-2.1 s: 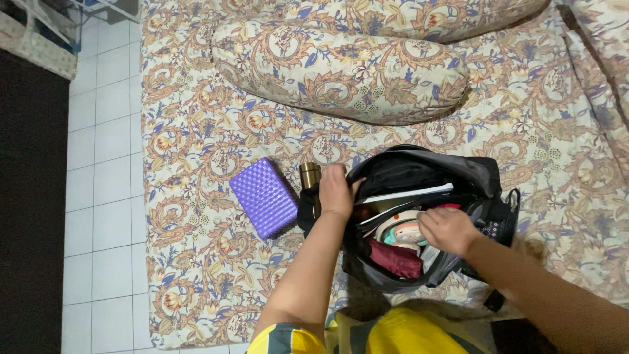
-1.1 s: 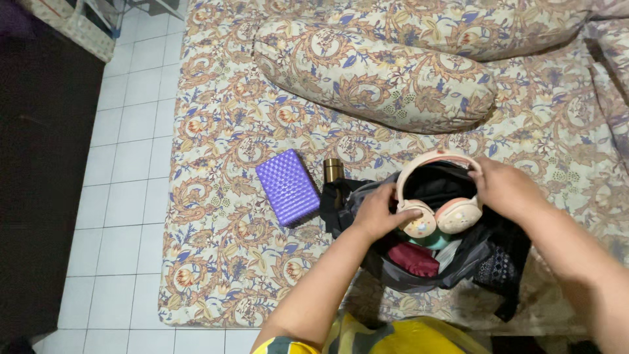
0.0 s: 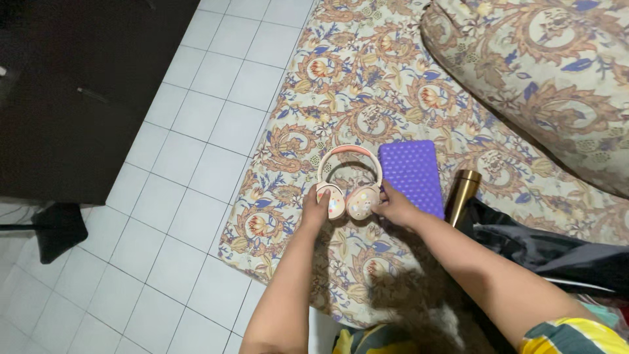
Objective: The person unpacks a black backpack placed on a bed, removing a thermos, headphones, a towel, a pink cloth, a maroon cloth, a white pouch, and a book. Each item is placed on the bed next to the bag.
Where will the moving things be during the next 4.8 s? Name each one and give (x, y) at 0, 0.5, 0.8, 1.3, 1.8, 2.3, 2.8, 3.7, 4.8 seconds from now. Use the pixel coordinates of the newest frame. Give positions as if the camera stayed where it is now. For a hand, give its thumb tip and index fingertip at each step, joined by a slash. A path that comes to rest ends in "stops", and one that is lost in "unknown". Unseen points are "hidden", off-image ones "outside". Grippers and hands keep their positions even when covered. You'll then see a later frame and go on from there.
black and grey backpack: (555, 270) (555, 270) (555, 270) (567, 308) (528, 287) (531, 285) (558, 291) (590, 308) (590, 308)
cream and pink headphones: (350, 185) (340, 189) (335, 192) stops
mint green towel: (604, 315) (604, 315) (604, 315) (604, 315) (545, 308) (546, 306) outside (615, 277) (591, 254)
left hand: (329, 189)/(318, 183) (330, 212)/(312, 192) (334, 216)/(315, 196) (452, 231)/(461, 227) (502, 294)/(503, 291) (508, 302)/(510, 283) (590, 350)/(572, 285) (551, 243)/(542, 241) (529, 226)/(529, 218)
right hand: (372, 208)/(375, 180) (355, 215)/(371, 190) (353, 225)/(360, 196) (466, 272)/(460, 261) (551, 316)/(535, 286) (539, 322)/(540, 308) (614, 318)/(613, 300) outside/(624, 245) outside/(602, 221)

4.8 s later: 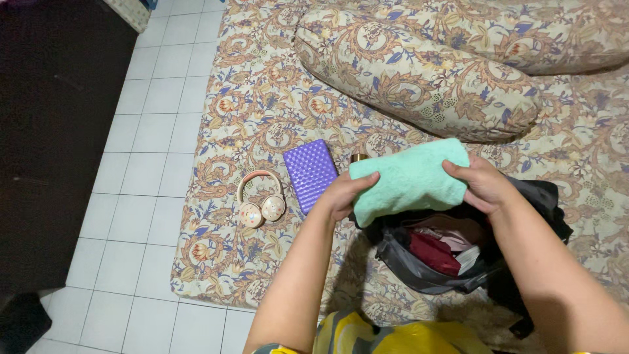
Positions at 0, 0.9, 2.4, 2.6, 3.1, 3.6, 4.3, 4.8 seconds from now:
black and grey backpack: (457, 236) (457, 236) (457, 236) (457, 236) (457, 236) (455, 216) (445, 224) (447, 222)
mint green towel: (409, 181) (421, 170) outside outside (615, 245) stops
pink cloth hat: (447, 237) (447, 237) (447, 237) (447, 237) (447, 237) (447, 237) (449, 229) (434, 234)
left hand: (375, 175)/(383, 171) (380, 164)/(374, 150) (570, 225)/(563, 210) (569, 227)/(561, 196) (539, 267)/(550, 252) (536, 215)/(541, 213) (406, 231)/(412, 214) (405, 234)/(414, 232)
right hand: (445, 165)/(432, 159) (460, 162)/(453, 152) (610, 273)/(608, 260) (601, 275)/(609, 272) (533, 276)/(553, 258) (568, 251)/(576, 242) (467, 257)/(478, 240) (449, 252)/(446, 235)

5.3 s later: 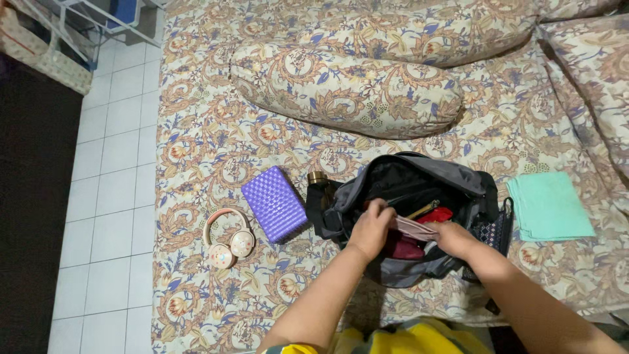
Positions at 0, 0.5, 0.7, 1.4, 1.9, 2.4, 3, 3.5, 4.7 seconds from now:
black and grey backpack: (408, 216) (406, 216) (406, 216) (406, 216) (406, 216) (406, 216) (406, 216) (406, 173) (404, 212)
pink cloth hat: (411, 227) (420, 204) (415, 195) (407, 182) (509, 177) (564, 216) (548, 209) (559, 202) (559, 202)
left hand: (388, 224)/(391, 214) (400, 215)/(393, 205) (393, 202)/(392, 199) (377, 177)/(379, 170) (474, 185)/(468, 175) (517, 210)/(514, 198) (508, 223)/(497, 200) (402, 162)/(393, 150) (389, 244)/(387, 230)
right hand: (434, 235)/(421, 224) (443, 213)/(436, 207) (452, 191)/(444, 187) (455, 205)/(452, 192) (552, 226)/(548, 213) (601, 264)/(599, 257) (557, 255)/(569, 253) (518, 199)/(540, 188) (431, 258)/(429, 238)

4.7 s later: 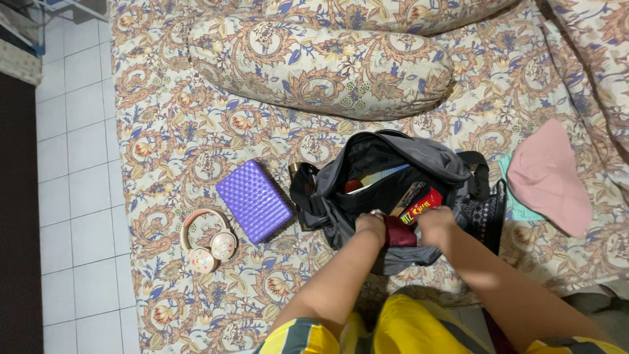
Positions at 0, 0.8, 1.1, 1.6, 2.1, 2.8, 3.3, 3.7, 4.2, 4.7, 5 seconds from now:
black and grey backpack: (393, 199) (380, 173) (380, 173) (380, 173) (380, 173) (380, 173) (383, 165) (385, 172) (396, 200) (394, 196) (391, 193)
maroon cloth: (399, 231) (385, 178) (379, 165) (421, 165) (522, 145) (490, 140) (493, 135) stops
left hand: (379, 231)/(377, 216) (372, 182)/(375, 177) (361, 167)/(374, 166) (407, 166)/(412, 161) (476, 162)/(469, 157) (474, 183)/(474, 158) (370, 164)/(361, 163) (389, 214)/(378, 202) (406, 258)/(394, 241) (405, 250)/(383, 230) (404, 244)/(378, 212)
right hand: (423, 243)/(420, 222) (405, 184)/(408, 157) (397, 192)/(388, 171) (441, 186)/(430, 169) (529, 177)/(545, 155) (492, 166)/(493, 162) (429, 140)/(434, 125) (399, 195)/(397, 184) (430, 244)/(418, 220) (420, 237)/(410, 213) (425, 224)/(411, 212)

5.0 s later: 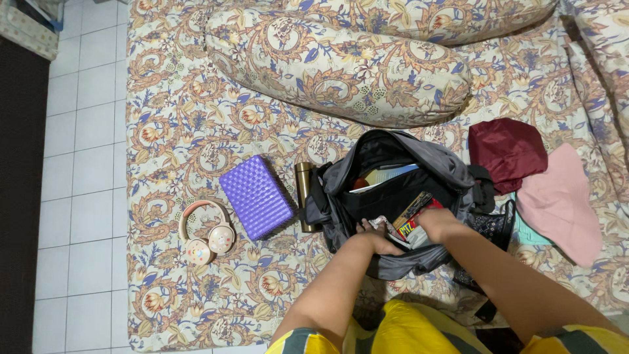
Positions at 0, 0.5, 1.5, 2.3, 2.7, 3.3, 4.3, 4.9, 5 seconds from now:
black and grey backpack: (395, 203) (388, 185) (393, 173) stops
light grey zip pouch: (419, 236) (403, 192) (341, 198) (356, 194) (359, 202) (338, 201) (314, 178) (329, 174) (332, 174)
left hand: (404, 256)/(380, 220) (403, 223)/(384, 187) (339, 216)/(344, 183) (349, 226)/(337, 174) (352, 233)/(346, 178) (347, 198)/(340, 187) (300, 162)/(317, 158) (304, 174)/(329, 164) (307, 173)/(332, 166)
right hand: (427, 238)/(414, 224) (409, 189)/(412, 176) (364, 147)/(361, 148) (374, 162)/(370, 158) (382, 163)/(383, 161) (353, 190)/(352, 186) (337, 241)/(340, 235) (343, 185)/(344, 172) (338, 185)/(343, 167)

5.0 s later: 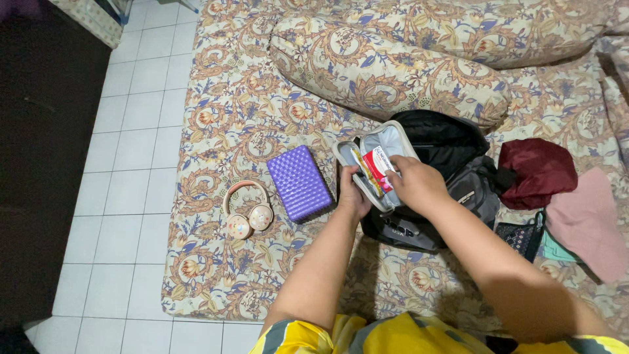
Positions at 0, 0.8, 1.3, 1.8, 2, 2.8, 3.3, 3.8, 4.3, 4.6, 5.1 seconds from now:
light grey zip pouch: (377, 167) (358, 213) (343, 216) (343, 230) stops
yellow and red medicine packets: (376, 169) (358, 195) (348, 180) (340, 180) (335, 182) (345, 161) (330, 178) (309, 197) (304, 199) hidden hidden
purple woven box lid: (299, 183) (299, 183) (299, 183) (298, 180) (303, 183) (294, 171) (253, 172) (246, 188) (265, 178) (293, 179) (297, 181)
left hand: (354, 165)/(376, 162) (343, 202)/(347, 201) (351, 230)/(323, 215) (309, 209)/(294, 214) (310, 209)/(301, 221) (285, 185)/(293, 194) (256, 204)/(266, 200) (260, 219)/(269, 215) (264, 212)/(275, 212) (284, 210)/(290, 213) (294, 212)/(288, 220)
right hand: (387, 174)/(392, 160) (357, 200)/(355, 195) (347, 182)/(343, 178) (338, 178)/(332, 179) (332, 181)/(327, 182) (345, 160)/(339, 159) (328, 179)/(327, 177) (310, 192)/(314, 189) (308, 179)/(310, 181) (316, 179)/(318, 176) (321, 190)/(326, 181)

